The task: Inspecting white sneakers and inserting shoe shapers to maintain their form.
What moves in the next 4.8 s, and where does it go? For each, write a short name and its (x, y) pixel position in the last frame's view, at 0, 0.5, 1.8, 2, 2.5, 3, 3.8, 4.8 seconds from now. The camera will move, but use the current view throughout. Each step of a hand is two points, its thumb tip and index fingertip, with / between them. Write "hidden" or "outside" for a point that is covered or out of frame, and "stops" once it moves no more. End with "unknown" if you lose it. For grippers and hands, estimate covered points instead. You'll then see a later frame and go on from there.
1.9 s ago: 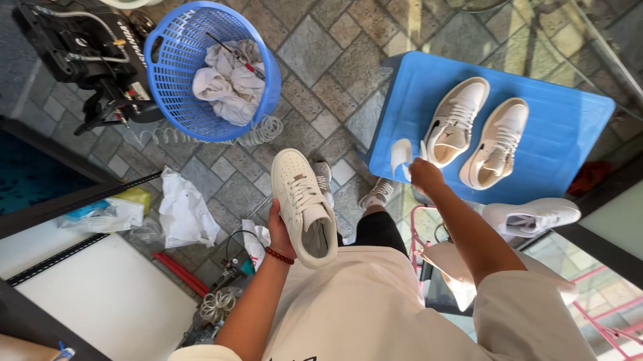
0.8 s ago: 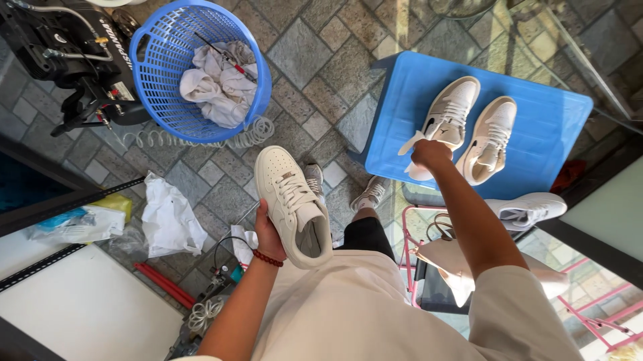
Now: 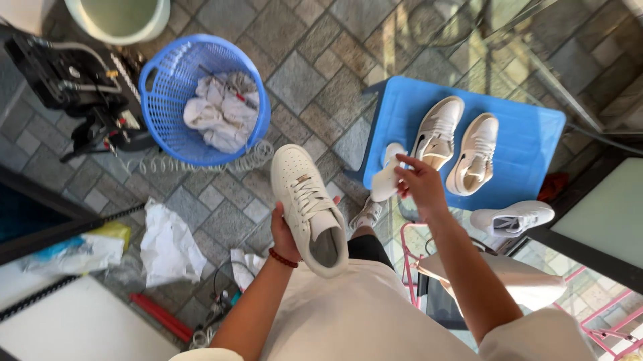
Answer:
all-white low-top sneaker: (309, 210) (325, 242) (284, 242) (277, 266) (285, 275) (287, 246) (318, 256) (314, 252)
white plastic shoe shaper: (385, 183) (381, 228) hidden hidden hidden hidden hidden hidden
left hand: (276, 202)/(318, 185) (282, 226)/(340, 204) (271, 250)/(293, 192) (287, 270)/(287, 204) (265, 290)/(282, 202) (266, 282)/(294, 202) (296, 271)/(328, 214) (225, 168)/(282, 162)
right hand: (396, 170)/(394, 159) (396, 242)/(405, 216) outside/(366, 302) outside/(359, 347) outside/(346, 293) (383, 292)/(368, 257) (396, 332)/(355, 278) outside

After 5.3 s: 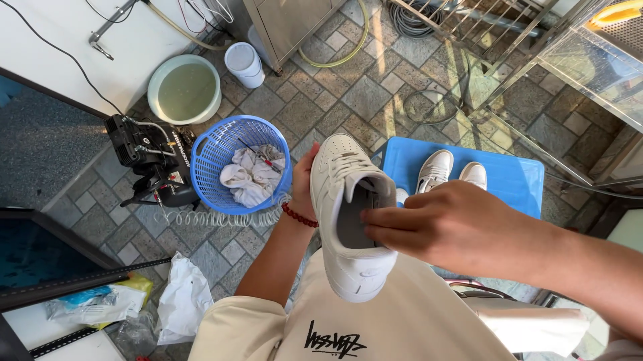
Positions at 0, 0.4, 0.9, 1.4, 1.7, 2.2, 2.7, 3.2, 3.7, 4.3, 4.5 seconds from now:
all-white low-top sneaker: (352, 215) (363, 224) (358, 233) (357, 236) (359, 231) (363, 228) (353, 217) (352, 203) (310, 184) (312, 196) (316, 193)
left hand: (315, 144)/(346, 147) (320, 152)/(353, 156) (320, 152)/(352, 159) (322, 149)/(355, 159) (321, 149)/(359, 153) (318, 145)/(356, 149) (308, 142)/(346, 147) (288, 135)/(328, 131) (219, 207)/(207, 136) (241, 241)/(216, 171) (243, 228)/(221, 161)
right hand: (412, 243)/(383, 226) (414, 228)/(407, 232) (450, 232)/(415, 214) (432, 236)/(410, 220) (398, 203)/(396, 201) (403, 216)/(364, 189) (387, 202)/(402, 186) (388, 208)/(407, 206) (410, 209)/(412, 181) (400, 209)/(395, 198) (396, 216)/(390, 208)

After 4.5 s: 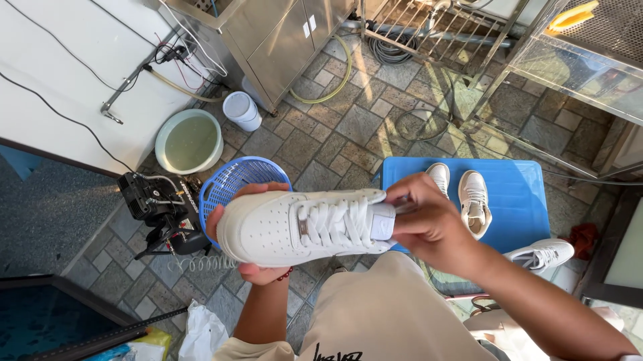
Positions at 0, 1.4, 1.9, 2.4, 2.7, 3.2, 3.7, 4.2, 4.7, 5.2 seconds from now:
all-white low-top sneaker: (306, 226) (335, 222) (340, 239) (354, 263) (381, 250) (421, 243) (416, 236) (393, 227) (397, 236) (358, 235)
left hand: (240, 269)/(214, 207) (288, 154)/(320, 151) (298, 163)/(332, 164) (328, 196)/(352, 207) (320, 209)/(332, 187) (346, 282)/(337, 223) (347, 265)/(355, 243) (345, 251)/(353, 250) (351, 262)/(356, 239) (300, 208)/(336, 196)
right hand: (388, 237)/(380, 231) (396, 218)/(383, 199) (376, 237)/(359, 225) (389, 284)/(374, 271) (411, 287)/(400, 258) (455, 299)/(437, 284) (439, 281)/(442, 271) (409, 249)/(405, 241) (413, 256)/(405, 247) (417, 232)/(410, 223)

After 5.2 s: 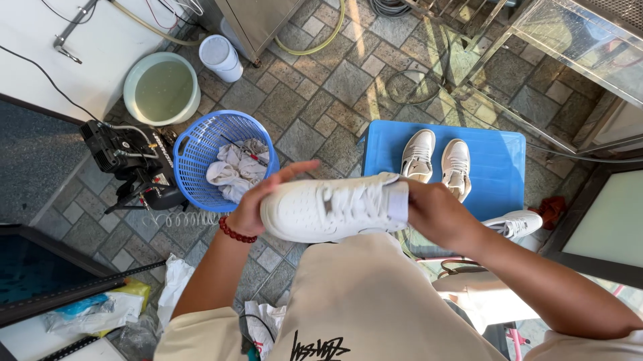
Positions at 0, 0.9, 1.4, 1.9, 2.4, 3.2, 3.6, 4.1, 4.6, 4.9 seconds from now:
all-white low-top sneaker: (337, 208) (338, 185) (336, 198) (343, 202) (352, 197) (368, 200) (361, 193) (351, 203) (324, 170) (349, 200)
left hand: (274, 179)/(315, 166) (294, 154)/(339, 139) (291, 167)/(341, 154) (304, 170)/(345, 165) (322, 161)/(347, 158) (341, 166)/(374, 168) (337, 156)/(379, 157) (315, 164)/(358, 163) (289, 202)/(312, 143) (310, 234)/(332, 140)
right hand: (396, 205)/(391, 195) (359, 200)/(377, 171) (388, 170)/(383, 163) (369, 217)/(363, 199) (400, 154)/(399, 142) (411, 219)/(399, 211) (398, 202)/(369, 184) (400, 213)/(398, 212) (398, 213)/(380, 203) (432, 254)/(379, 210)

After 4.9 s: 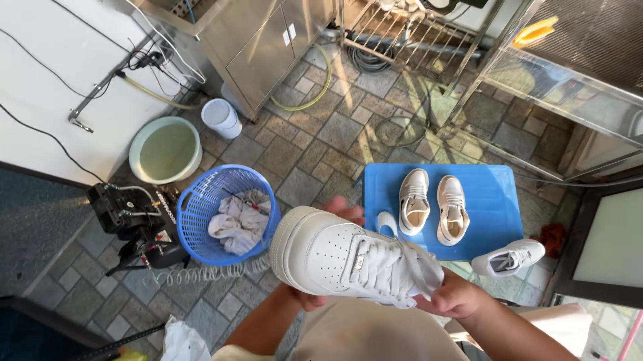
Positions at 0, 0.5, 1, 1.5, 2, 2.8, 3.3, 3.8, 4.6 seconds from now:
all-white low-top sneaker: (354, 261) (352, 282) (360, 280) (372, 290) (376, 273) (373, 274) (362, 255) (364, 260) (358, 254)
left hand: (318, 303)/(332, 206) (292, 295)/(302, 261) (308, 291)/(312, 259) (334, 305)/(334, 264) (335, 293)/(319, 215) (325, 290)/(325, 215) (305, 251)/(304, 188) (296, 188)/(328, 184) (296, 185)/(323, 185)
right hand: (441, 312)/(383, 265) (448, 334)/(400, 296) (415, 303)/(395, 289) (417, 280)/(397, 264) (429, 264)/(413, 251) (401, 305)/(379, 282) (412, 298)/(393, 275) (405, 267)/(380, 259) (378, 265)/(368, 261)

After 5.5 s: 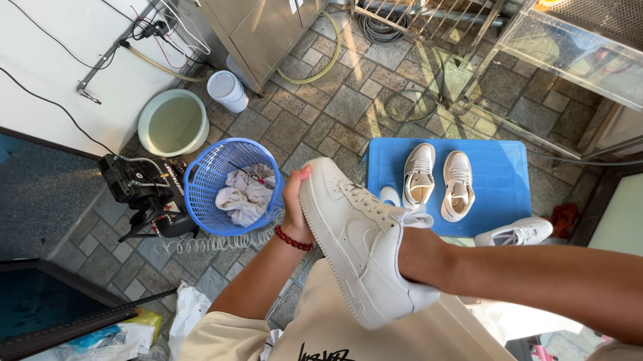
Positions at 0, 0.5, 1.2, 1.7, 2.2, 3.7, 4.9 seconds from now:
all-white low-top sneaker: (361, 243) (323, 231) (338, 238) (352, 241) (359, 248) (344, 256) (297, 220)
left hand: (305, 167)/(335, 168) (274, 147)/(316, 144) (274, 152)/(315, 149) (291, 147)/(330, 150) (292, 155)/(328, 157) (269, 159)/(315, 156) (192, 217)/(216, 155)
right hand: (384, 252)/(375, 251) (401, 251)/(356, 222) (412, 260)/(376, 234) (403, 238)/(377, 218) (400, 254)/(394, 247) (432, 263)/(398, 253) (416, 265)/(394, 260)

